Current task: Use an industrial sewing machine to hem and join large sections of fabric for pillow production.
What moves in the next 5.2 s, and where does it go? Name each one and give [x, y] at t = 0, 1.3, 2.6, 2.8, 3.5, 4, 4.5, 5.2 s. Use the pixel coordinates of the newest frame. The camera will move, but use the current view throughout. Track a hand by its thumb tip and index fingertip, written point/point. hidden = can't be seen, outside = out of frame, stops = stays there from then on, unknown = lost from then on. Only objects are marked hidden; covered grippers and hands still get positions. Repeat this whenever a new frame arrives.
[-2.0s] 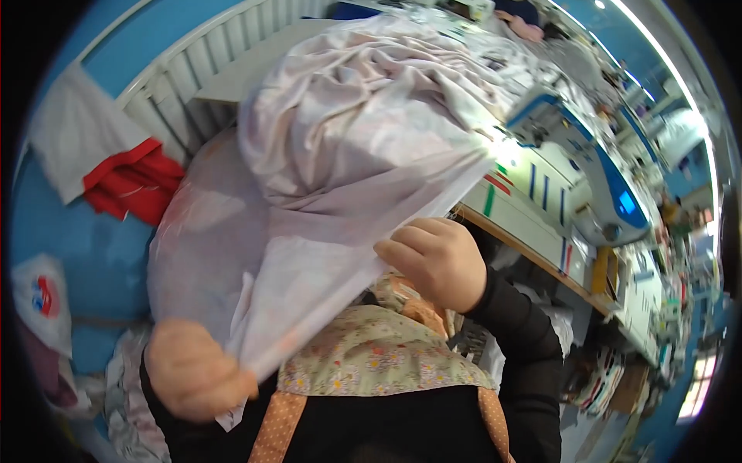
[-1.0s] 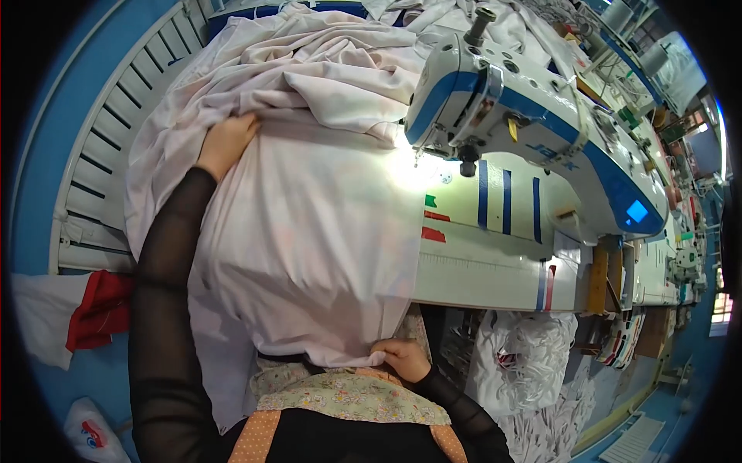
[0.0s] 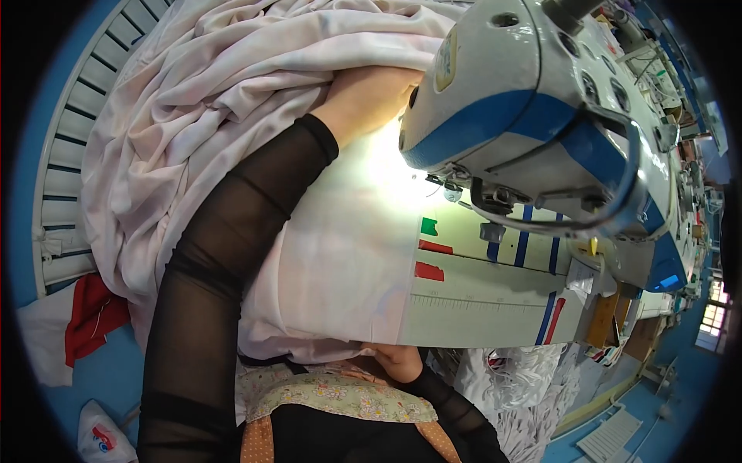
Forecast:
large pale pink fabric: [284, 168] [284, 180] [274, 192] [257, 198] [260, 153] [311, 171] [298, 212] [247, 273]
left hand: [415, 89]/[420, 85] [411, 54]/[412, 30] [273, 211]/[284, 181] [255, 145]/[271, 127] [405, 116]/[411, 112] [432, 79]/[429, 73] [424, 50]/[416, 43] [334, 394]/[339, 383]
right hand: [370, 353]/[363, 345] [372, 369]/[370, 362] [399, 340]/[391, 333] [399, 330]/[388, 326] [393, 335]/[384, 326] [405, 278]/[397, 270] [430, 251]/[415, 237] [355, 389]/[350, 379]

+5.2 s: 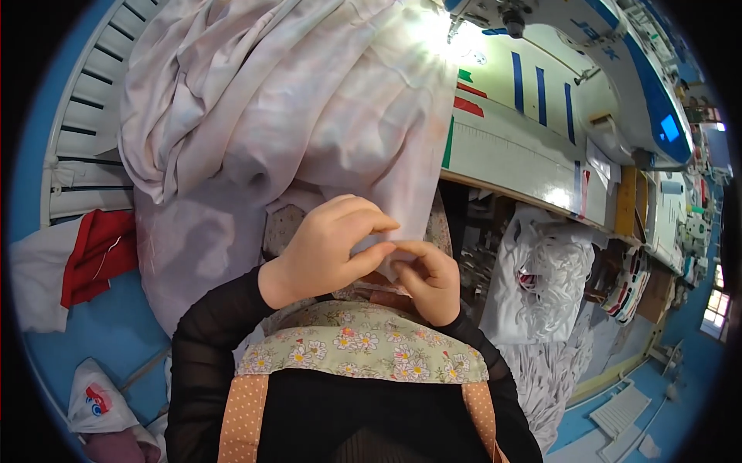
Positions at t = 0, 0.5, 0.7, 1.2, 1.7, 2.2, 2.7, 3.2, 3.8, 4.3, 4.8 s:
large pale pink fabric: [301, 110] [276, 114] [264, 120] [228, 134] [213, 135] [198, 141] [190, 141] [305, 80] [315, 39] [311, 44] [312, 34]
left hand: [383, 247]/[391, 224] [345, 256]/[348, 251] [311, 260]/[316, 254] [275, 275]/[275, 262] [257, 264]/[258, 258] [260, 268]/[247, 268] [307, 338]/[265, 326] [245, 61]/[230, 62] [353, 52]/[375, 27] [419, 40]/[423, 30] [430, 21]/[434, 20]
right hand: [398, 265]/[394, 249] [337, 314]/[318, 308] [357, 297]/[337, 292] [316, 246]/[312, 239] [310, 236]/[313, 226] [307, 241]/[303, 232] [348, 319]/[316, 310] [425, 287]/[415, 283] [400, 248]/[392, 245] [406, 250]/[398, 246] [410, 247]/[402, 238]

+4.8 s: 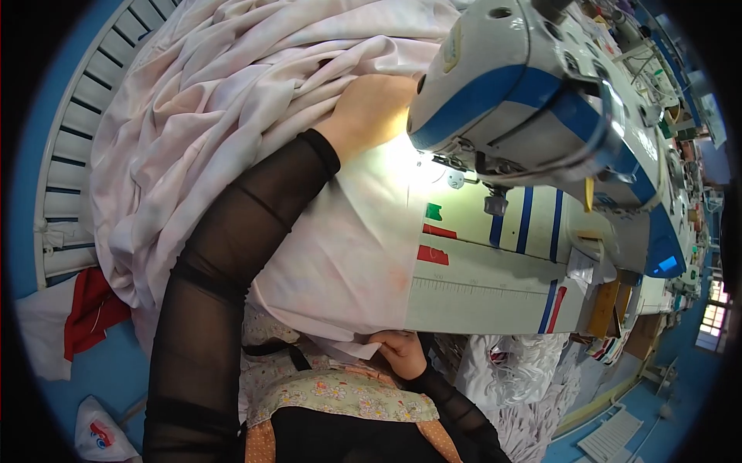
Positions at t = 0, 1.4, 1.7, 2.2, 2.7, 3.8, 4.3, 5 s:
large pale pink fabric: [267, 133] [294, 184] [288, 188] [286, 191] [292, 216] [276, 156] [255, 132] [258, 134]
left hand: [402, 108]/[407, 106] [428, 44]/[428, 31] [425, 71]/[412, 66] [445, 46]/[430, 49] [265, 179]/[284, 112] [293, 204]/[307, 183] [403, 112]/[402, 95] [405, 113]/[405, 105]
right hand: [376, 346]/[369, 340] [400, 341]/[392, 343] [398, 338]/[391, 341] [402, 340]/[400, 347] [405, 342]/[398, 346] [402, 337]/[389, 333] [395, 351]/[382, 346] [385, 357]/[381, 353]

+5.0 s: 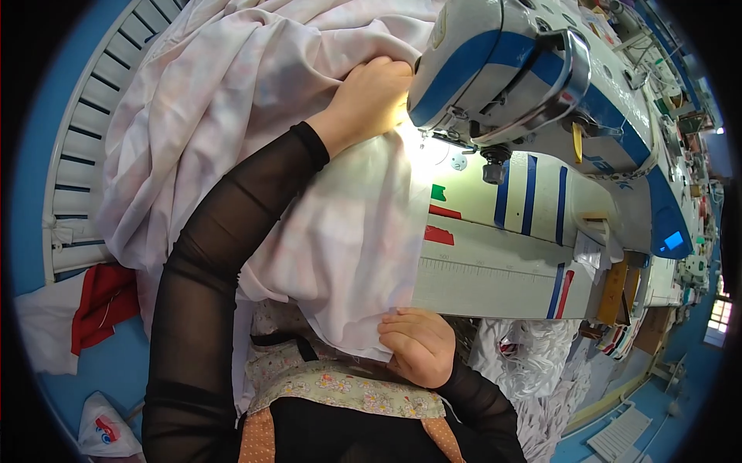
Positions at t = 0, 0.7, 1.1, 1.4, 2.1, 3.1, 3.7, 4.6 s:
large pale pink fabric: [267, 122] [306, 152] [285, 145] [270, 149] [265, 161] [256, 156] [256, 136] [266, 113]
left hand: [408, 101]/[408, 93] [418, 68]/[413, 65] [386, 48]/[389, 37] [281, 223]/[308, 181] [376, 249]/[379, 244] [379, 255]/[381, 246] [373, 250]/[387, 238] [381, 170]/[397, 162]
right hand: [393, 342]/[388, 337] [412, 296]/[400, 286] [429, 243]/[411, 228] [433, 227]/[422, 221] [430, 240]/[431, 218] [415, 259]/[417, 218] [420, 259]/[413, 243] [432, 217]/[422, 203]

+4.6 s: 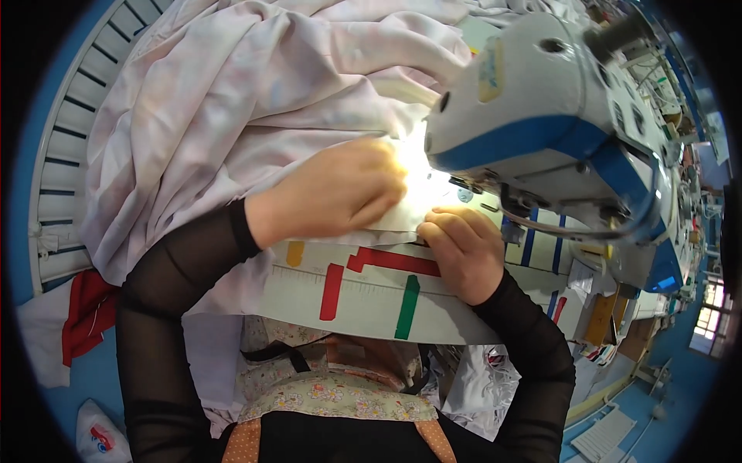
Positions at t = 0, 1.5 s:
left hand: [386, 198]/[403, 190] [317, 168]/[340, 132]

